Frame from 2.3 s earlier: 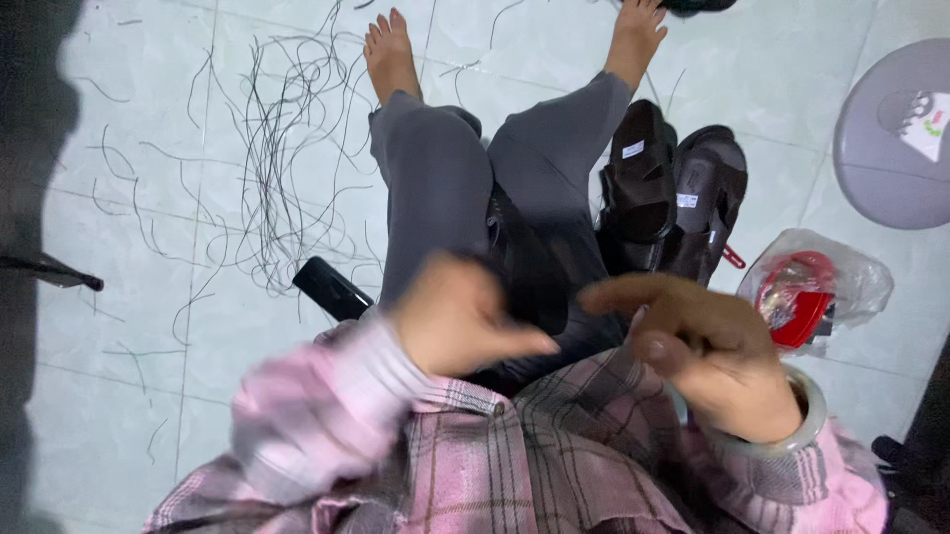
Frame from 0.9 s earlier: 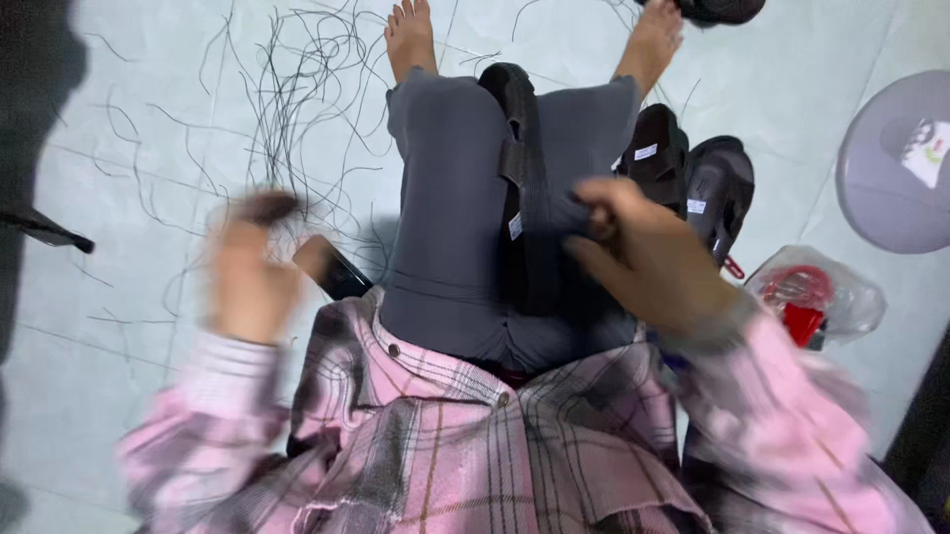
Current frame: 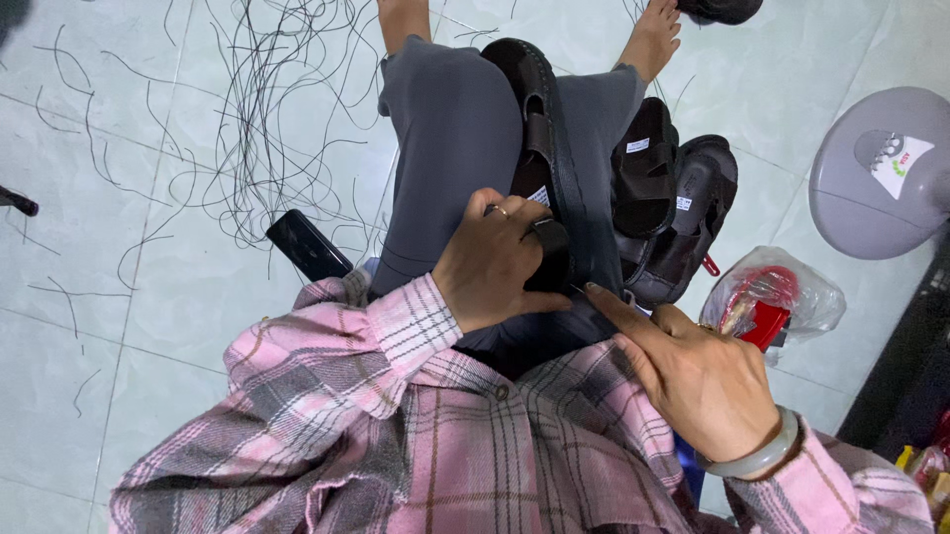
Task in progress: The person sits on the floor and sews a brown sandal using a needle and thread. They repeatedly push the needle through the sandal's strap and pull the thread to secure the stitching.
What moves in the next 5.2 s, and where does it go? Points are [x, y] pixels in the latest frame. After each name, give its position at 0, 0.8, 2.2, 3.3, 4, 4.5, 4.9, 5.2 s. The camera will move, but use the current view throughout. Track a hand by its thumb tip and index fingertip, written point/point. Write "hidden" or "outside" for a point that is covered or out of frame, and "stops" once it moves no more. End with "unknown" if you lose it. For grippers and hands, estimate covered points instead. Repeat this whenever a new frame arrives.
sewing awl needle: [586, 294] [572, 289] [581, 297] [621, 326] [843, 303] [635, 326] [658, 279] [568, 285]
black sewing thread: hidden [532, 282] [553, 287] [492, 200] [504, 301] [486, 175] [462, 223] [450, 247]
left hand: [573, 312]/[544, 242] [562, 318]/[528, 266] [537, 313]/[533, 299] [575, 378]/[551, 380] [465, 332]/[444, 336] [362, 22]/[396, 36] [535, 294]/[510, 279] [235, 157]/[226, 144]
right hand: [618, 342]/[599, 289] [586, 324]/[595, 305] [611, 332]/[583, 277] [601, 322]/[584, 323] [782, 289]/[774, 264] [668, 282]/[661, 324] [664, 296]/[655, 270] [613, 330]/[588, 276]

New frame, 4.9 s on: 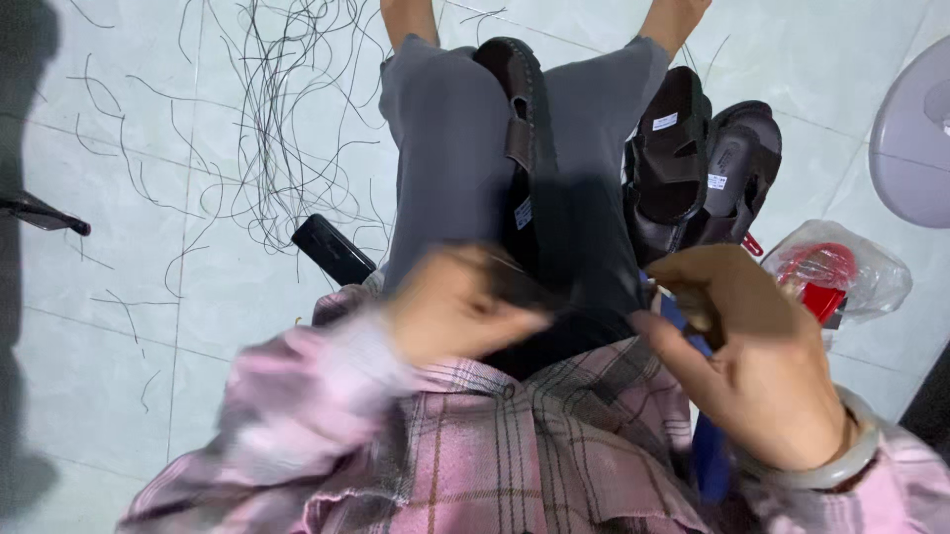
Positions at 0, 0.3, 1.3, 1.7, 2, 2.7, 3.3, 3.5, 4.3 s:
sewing awl needle: [653, 294] [564, 295] [565, 321] [560, 311] [595, 329] [599, 337] [673, 300] hidden hidden
black sewing thread: [455, 232] [450, 252] [453, 267] [442, 260] [436, 263] [529, 320] [444, 227] [510, 326] [458, 239]
left hand: [523, 311]/[497, 295] [228, 183]/[217, 171] [522, 393]/[504, 383] [534, 325]/[534, 266] [545, 313]/[539, 295] [486, 281]/[465, 280] [499, 313]/[525, 282] [426, 387]/[424, 390] [341, 83]/[386, 112]
right hand: [660, 313]/[651, 284] [614, 342]/[584, 285] [590, 357]/[601, 335] [580, 341]/[579, 305] [653, 384]/[610, 312] [567, 361]/[591, 331] [682, 342]/[668, 291] [820, 279]/[825, 293] [678, 312]/[676, 357]

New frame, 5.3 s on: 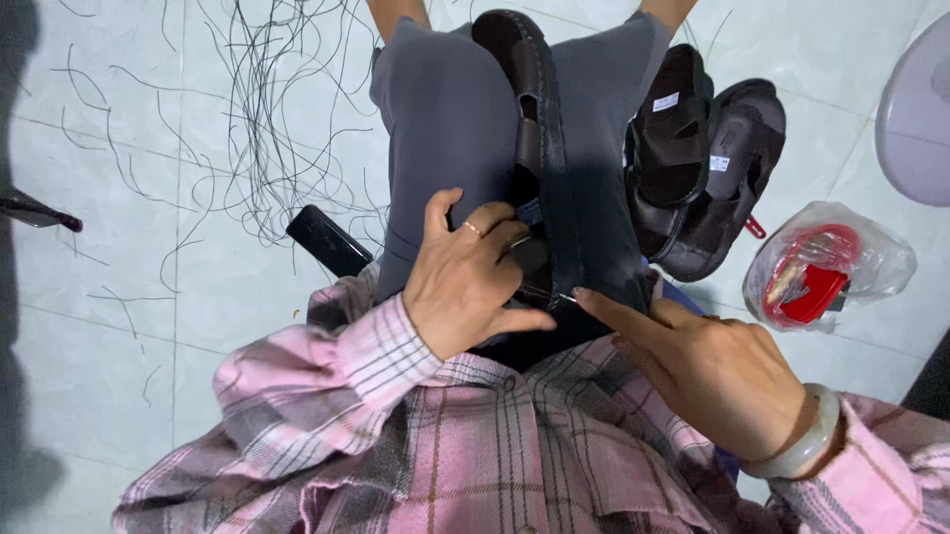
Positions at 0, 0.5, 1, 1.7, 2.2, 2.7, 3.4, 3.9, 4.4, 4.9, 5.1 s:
sewing awl needle: [568, 298] [590, 301] [574, 305] [591, 314] [645, 394] [616, 355] [630, 357] [640, 359] [621, 281] [604, 210] [610, 216]
black sewing thread: [401, 249] [401, 249] hidden hidden [602, 347] [555, 329] [551, 332] [461, 226] [444, 242] [429, 256] [448, 268]
left hand: [557, 334]/[503, 279] [566, 323]/[557, 268] [562, 315]/[541, 310] [538, 341]/[557, 274] [527, 298]/[542, 289] [505, 339]/[494, 345] [473, 370]/[506, 361] [324, 84]/[363, 98] [89, 236]/[83, 239] [525, 340]/[497, 331] [364, 296]/[344, 301]
right hand: [626, 346]/[588, 291] [655, 348]/[603, 300] [597, 343]/[609, 323] [612, 347]/[585, 288] [690, 417]/[661, 398] [583, 358]/[569, 355] [666, 301]/[677, 322] [633, 322]/[629, 348] [574, 202]/[625, 105] [571, 205]/[614, 125] [567, 214]/[613, 126]

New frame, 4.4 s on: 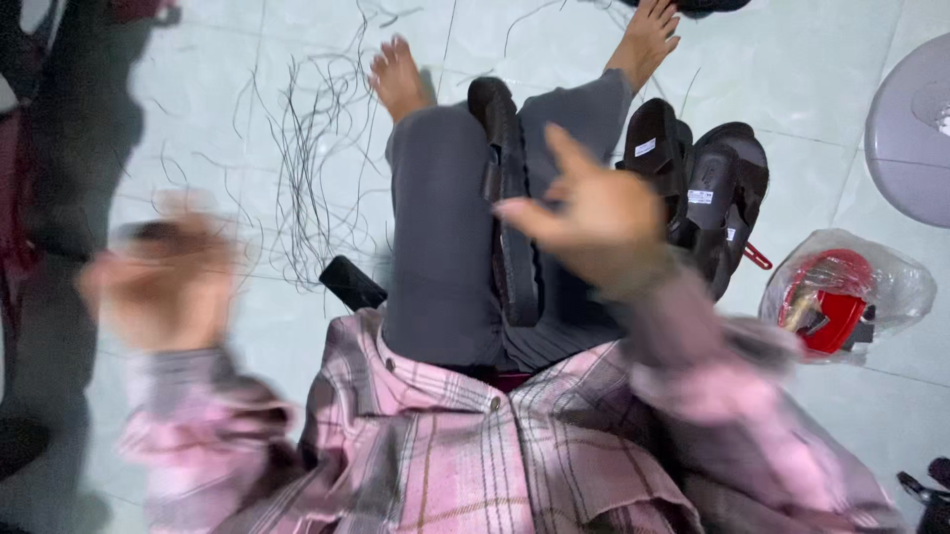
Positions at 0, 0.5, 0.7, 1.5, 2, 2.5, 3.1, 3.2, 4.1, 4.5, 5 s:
dark brown sandal: [508, 200] [517, 178] [523, 184] [515, 192] [525, 189] [523, 193] [519, 191] [519, 192] [515, 190] stops
sewing awl needle: [565, 271] [549, 216] [553, 220] [525, 313] [546, 306] [546, 314] [529, 304] [531, 308] hidden hidden [550, 324]
black sewing thread: [426, 256] [418, 271] [434, 280] [500, 320] hidden hidden [484, 318] [491, 309] hidden hidden [414, 251]
left hand: [157, 252]/[153, 253] [499, 339]/[475, 334] [364, 308]/[347, 313] [514, 341]/[469, 295] [527, 333]/[515, 279] [530, 341]/[516, 301] [442, 348]/[427, 353] [468, 367]/[461, 362] [505, 336]/[496, 318] [515, 304]/[529, 283] [486, 308]/[450, 324]
right hand: [510, 203]/[551, 131] [525, 216]/[545, 146] [523, 223]/[542, 146] [564, 354]/[538, 311] [583, 337]/[557, 305] [559, 340]/[573, 329] [551, 328]/[535, 283] [550, 335]/[539, 286] [586, 338]/[541, 294] [679, 405]/[651, 350] [523, 356]/[560, 312]

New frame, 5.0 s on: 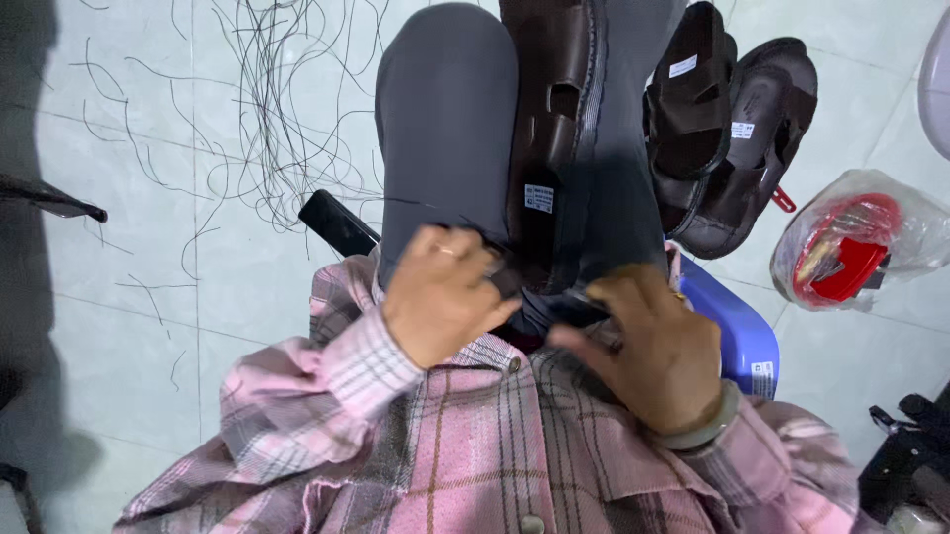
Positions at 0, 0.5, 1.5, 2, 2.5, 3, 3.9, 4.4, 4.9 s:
dark brown sandal: [554, 131] [548, 119] [548, 119] [548, 119] [547, 124] [555, 122] [557, 118] [554, 116] [559, 108]
sewing awl needle: [591, 301] [623, 332] [646, 327] [636, 259] [570, 274] [583, 262] [569, 265] [612, 273] [666, 283]
black sewing thread: [423, 205] [449, 210] [452, 225] [439, 223] [427, 221] [416, 219] [426, 242] [417, 240] [488, 230]
left hand: [515, 280]/[471, 297] [557, 336]/[559, 330] [273, 29]/[302, 59] [455, 266]/[459, 257] [525, 296]/[482, 259] [559, 297]/[550, 232] [539, 268]/[513, 254] [559, 266]/[583, 234] [449, 179]/[449, 148]
right hand: [558, 337]/[602, 287] [599, 309]/[570, 316] [644, 276]/[652, 328] [656, 298]/[638, 250] [623, 314]/[589, 264] [643, 308]/[598, 260] [611, 288]/[579, 237] [693, 338]/[659, 273] [648, 333]/[651, 317]

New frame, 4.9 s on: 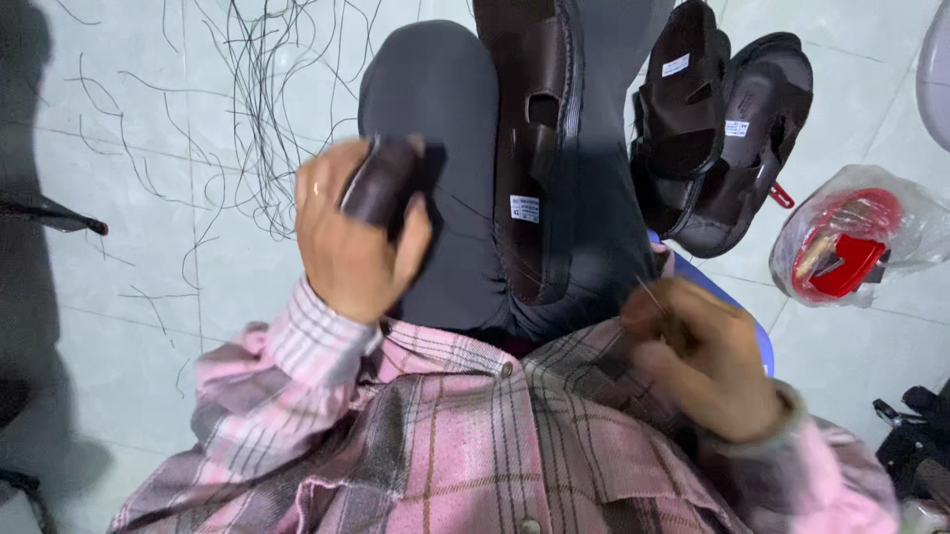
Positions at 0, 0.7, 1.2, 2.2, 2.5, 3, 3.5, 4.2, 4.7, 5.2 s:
dark brown sandal: [534, 141] [534, 141] [534, 141] [534, 141] [534, 128] [534, 135] [548, 136] [558, 136] [556, 144] [555, 144]
sewing awl needle: [652, 297] [609, 331] [617, 343] [630, 344] [656, 278] [560, 273] [572, 270] [552, 281] [553, 281] [642, 358]
black sewing thread: [475, 245] [437, 193] [441, 196] [442, 243] [440, 243] [437, 243] [407, 222] [444, 277] [528, 293] [594, 317]
left hand: [431, 199]/[430, 168] [533, 325]/[534, 324] [565, 336]/[562, 346] [294, 107]/[301, 146] [516, 304]/[488, 269] [199, 194]/[186, 156] [550, 311]/[528, 249] [530, 379]/[513, 368] [520, 317]/[511, 276] [532, 282]/[554, 264]
right hand: [632, 348]/[638, 329] [600, 313]/[576, 315] [597, 295]/[566, 300] [641, 279]/[658, 322] [672, 296]/[678, 327] [616, 308]/[581, 266] [639, 300]/[580, 263] [589, 297]/[592, 306] [593, 307]/[561, 263] [686, 395]/[666, 366]

